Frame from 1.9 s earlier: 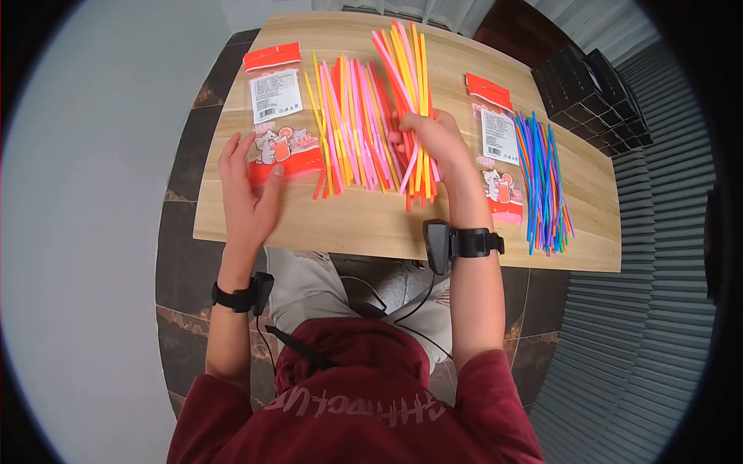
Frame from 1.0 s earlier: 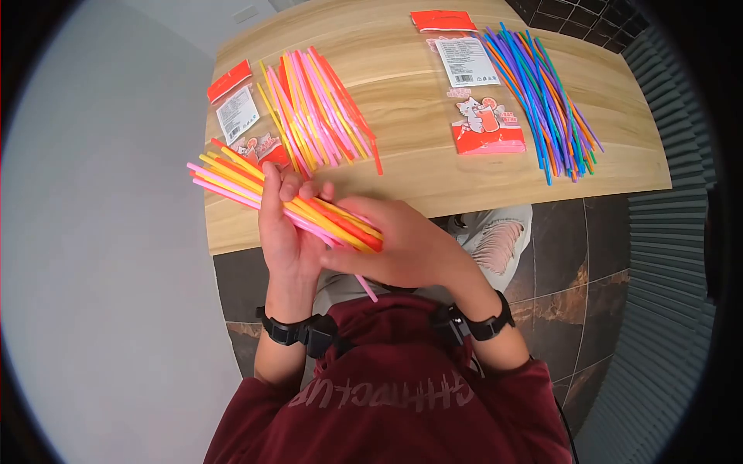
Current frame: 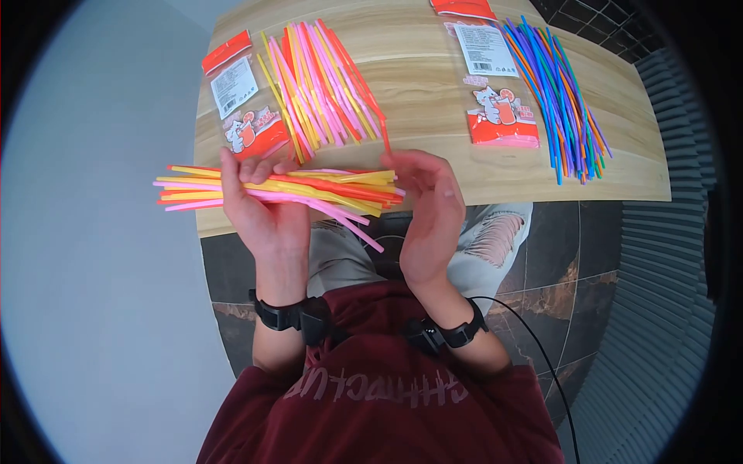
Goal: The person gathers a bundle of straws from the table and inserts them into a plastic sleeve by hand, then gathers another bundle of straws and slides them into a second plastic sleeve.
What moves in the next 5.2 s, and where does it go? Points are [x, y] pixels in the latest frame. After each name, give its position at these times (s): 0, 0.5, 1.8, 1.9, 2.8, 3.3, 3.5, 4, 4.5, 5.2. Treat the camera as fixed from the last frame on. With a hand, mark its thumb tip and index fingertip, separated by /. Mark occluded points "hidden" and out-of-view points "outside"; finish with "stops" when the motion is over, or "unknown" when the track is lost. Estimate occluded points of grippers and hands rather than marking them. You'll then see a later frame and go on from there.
bundle of yellow, orange and pink straws: [282, 191] [274, 202] [359, 296] [361, 299] [298, 251] [304, 234] [311, 250] [313, 245] [279, 256] [318, 227]
left hand: [225, 154]/[236, 172] [234, 160]/[244, 176] [413, 294]/[415, 246] [409, 297]/[410, 255] [215, 168]/[236, 201] [171, 199]/[213, 148] [129, 231]/[175, 156] [137, 273]/[155, 185] [205, 211]/[220, 212] [241, 167]/[236, 160]
right hand: [443, 167]/[391, 160] [399, 158]/[363, 177] [285, 367]/[258, 209] [286, 355]/[266, 215] [309, 277]/[317, 237] [317, 261]/[327, 240] [336, 268]/[340, 247] [335, 273]/[337, 251] [305, 277]/[315, 258] [303, 251]/[317, 253]

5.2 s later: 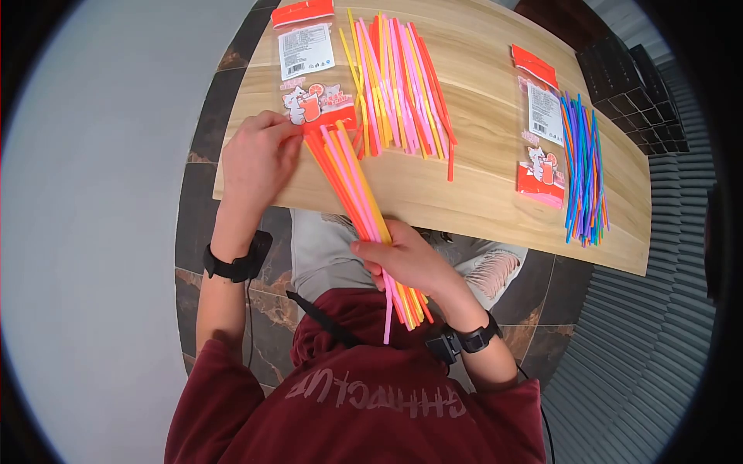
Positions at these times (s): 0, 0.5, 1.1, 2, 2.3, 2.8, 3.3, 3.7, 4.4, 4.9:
bundle of yellow, orange and pink straws: [371, 226] [376, 233] [415, 210] [401, 192] [404, 229] [368, 194] [352, 177] [341, 164] [319, 127] [308, 122]
clear plastic sleeve with red ends: [311, 73] [303, 90] [311, 131] [292, 150] [318, 175] [331, 173] [336, 162] [327, 157] [314, 126] [304, 119]
left hand: [299, 138]/[295, 128] [299, 145]/[302, 133] [354, 208]/[370, 198] [367, 183]/[371, 172] [378, 220]/[382, 210] [369, 219]/[374, 213] [355, 224]/[359, 217] [349, 224]/[352, 217] [317, 199]/[319, 195] [306, 187]/[308, 180]
right hand: [351, 246]/[362, 252] [357, 254]/[368, 257] [397, 241]/[411, 218] [479, 237]/[512, 190] [438, 272]/[483, 215] [454, 245]/[484, 205] [385, 266]/[399, 170] [371, 247]/[370, 161] [397, 193]/[416, 123] [352, 208]/[335, 127]

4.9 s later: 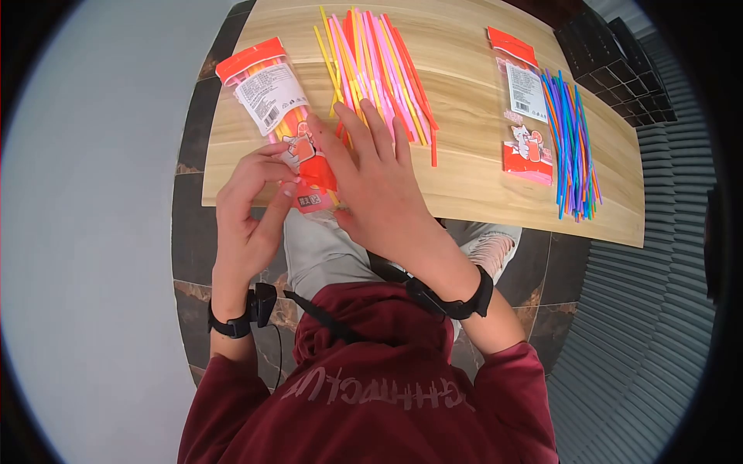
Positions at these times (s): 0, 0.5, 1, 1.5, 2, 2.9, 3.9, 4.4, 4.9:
bundle of yellow, orange and pink straws: [286, 121] [279, 114] [269, 104] [267, 107] [275, 103] [282, 107] stops
bundle of mostly pink and yellow straws: [373, 75] [373, 75] [367, 75] [393, 70] [405, 80] [367, 150] [359, 166] [337, 156] [427, 206]
clear plastic sleeve with red ends: [282, 118] [276, 112] [267, 103] [265, 105] [274, 100] [282, 106] stops
left hand: [289, 184]/[291, 178] [279, 182]/[283, 173] [273, 177]/[272, 153] [279, 171]/[268, 138] [309, 172]/[294, 137] [376, 95]/[378, 116] [312, 100]/[321, 112] [368, 124]/[379, 138] [459, 249]/[453, 224]
right hand: [338, 202]/[312, 123] [349, 162]/[371, 78] [323, 84]/[403, 37] [373, 77]/[390, 62] [392, 84]/[398, 77] [406, 187]/[413, 150] [511, 190]/[498, 150] [520, 185]/[496, 145] [545, 201]/[523, 82]

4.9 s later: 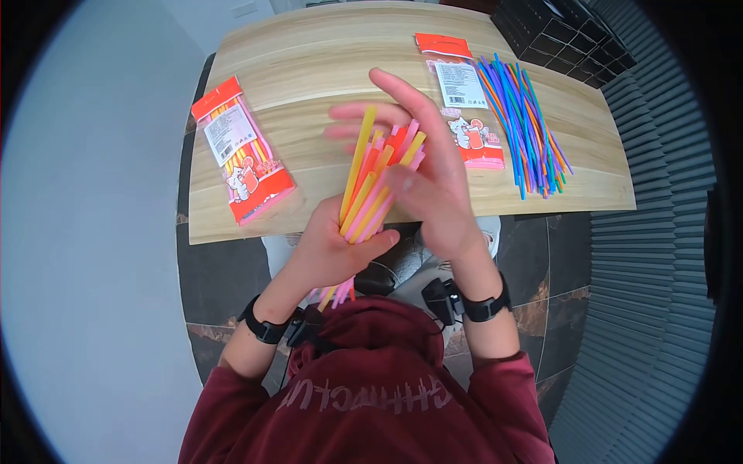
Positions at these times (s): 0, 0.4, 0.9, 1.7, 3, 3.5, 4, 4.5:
bundle of mostly pink and yellow straws: [362, 211] [363, 227] [362, 226] [352, 239] [283, 267] [315, 250] [288, 260] [298, 264]
left hand: [389, 242]/[381, 221] [387, 240]/[385, 205] [385, 255]/[388, 219] [375, 252]/[376, 225] [218, 219]/[218, 230] [209, 210]/[216, 183] [254, 242]/[271, 183] [287, 237]/[275, 251]
right hand: [388, 167]/[376, 77] [360, 208]/[320, 135] [332, 253]/[319, 193] [372, 227]/[316, 109] [326, 298]/[326, 273] [344, 292]/[338, 270] [335, 312]/[315, 289] [315, 292]/[308, 243]

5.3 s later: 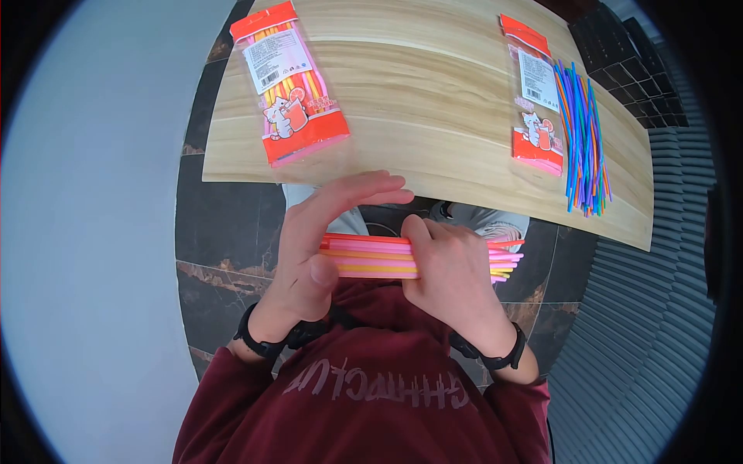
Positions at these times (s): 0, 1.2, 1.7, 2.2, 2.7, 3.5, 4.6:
bundle of mostly pink and yellow straws: [412, 258] [395, 219] [384, 213] [405, 199] [411, 200] [419, 204] [440, 138]
clear plastic sleeve with red ends: [287, 84] [287, 84] [283, 81] [281, 91] [287, 92] [300, 94] [324, 105]
left hand: [320, 262]/[389, 178] [257, 182]/[234, 133] [284, 150]/[281, 139] [300, 157]/[301, 143] [328, 155]/[334, 138] [338, 148]/[342, 131] [389, 144]/[395, 132]
right hand: [420, 261]/[420, 241] [402, 254]/[406, 232] [392, 237]/[397, 220] [415, 220]/[421, 200] [417, 222]/[421, 201] [423, 236]/[421, 218] [421, 145]/[430, 126]

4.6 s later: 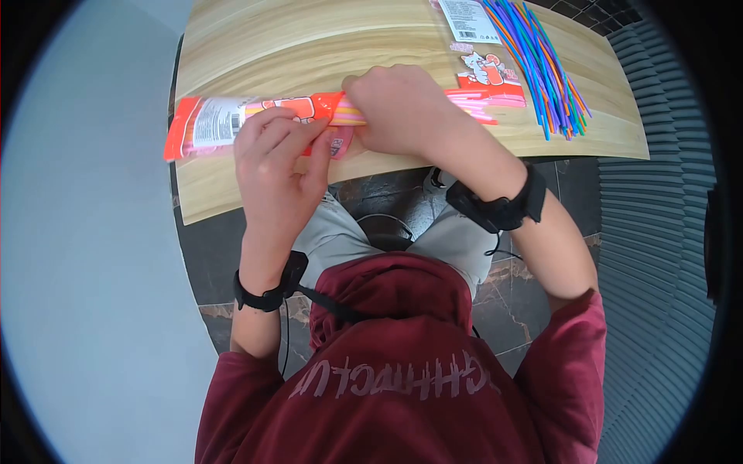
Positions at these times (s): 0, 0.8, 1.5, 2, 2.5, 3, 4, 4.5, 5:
bundle of mostly pink and yellow straws: [377, 110] [355, 116] [337, 121] [320, 130] [315, 132] [289, 145] [293, 153] stops
clear plastic sleeve with red ends: [255, 122] [253, 143] [263, 142] [263, 144] [265, 145] [269, 147] [278, 151] stops
left hand: [322, 135]/[322, 121] [293, 189]/[264, 98] [324, 170]/[312, 92] [325, 171]/[311, 94] [328, 170]/[316, 96] [332, 168]/[322, 97] [330, 197]/[334, 123] [329, 202]/[341, 128] [320, 200]/[341, 136]
right hand: [361, 124]/[364, 102] [404, 123]/[397, 66] [397, 118]/[413, 63] [418, 112]/[436, 55] [396, 116]/[410, 61] [400, 128]/[397, 81] [361, 168]/[334, 88] [366, 147]/[355, 61] [362, 150]/[347, 75]

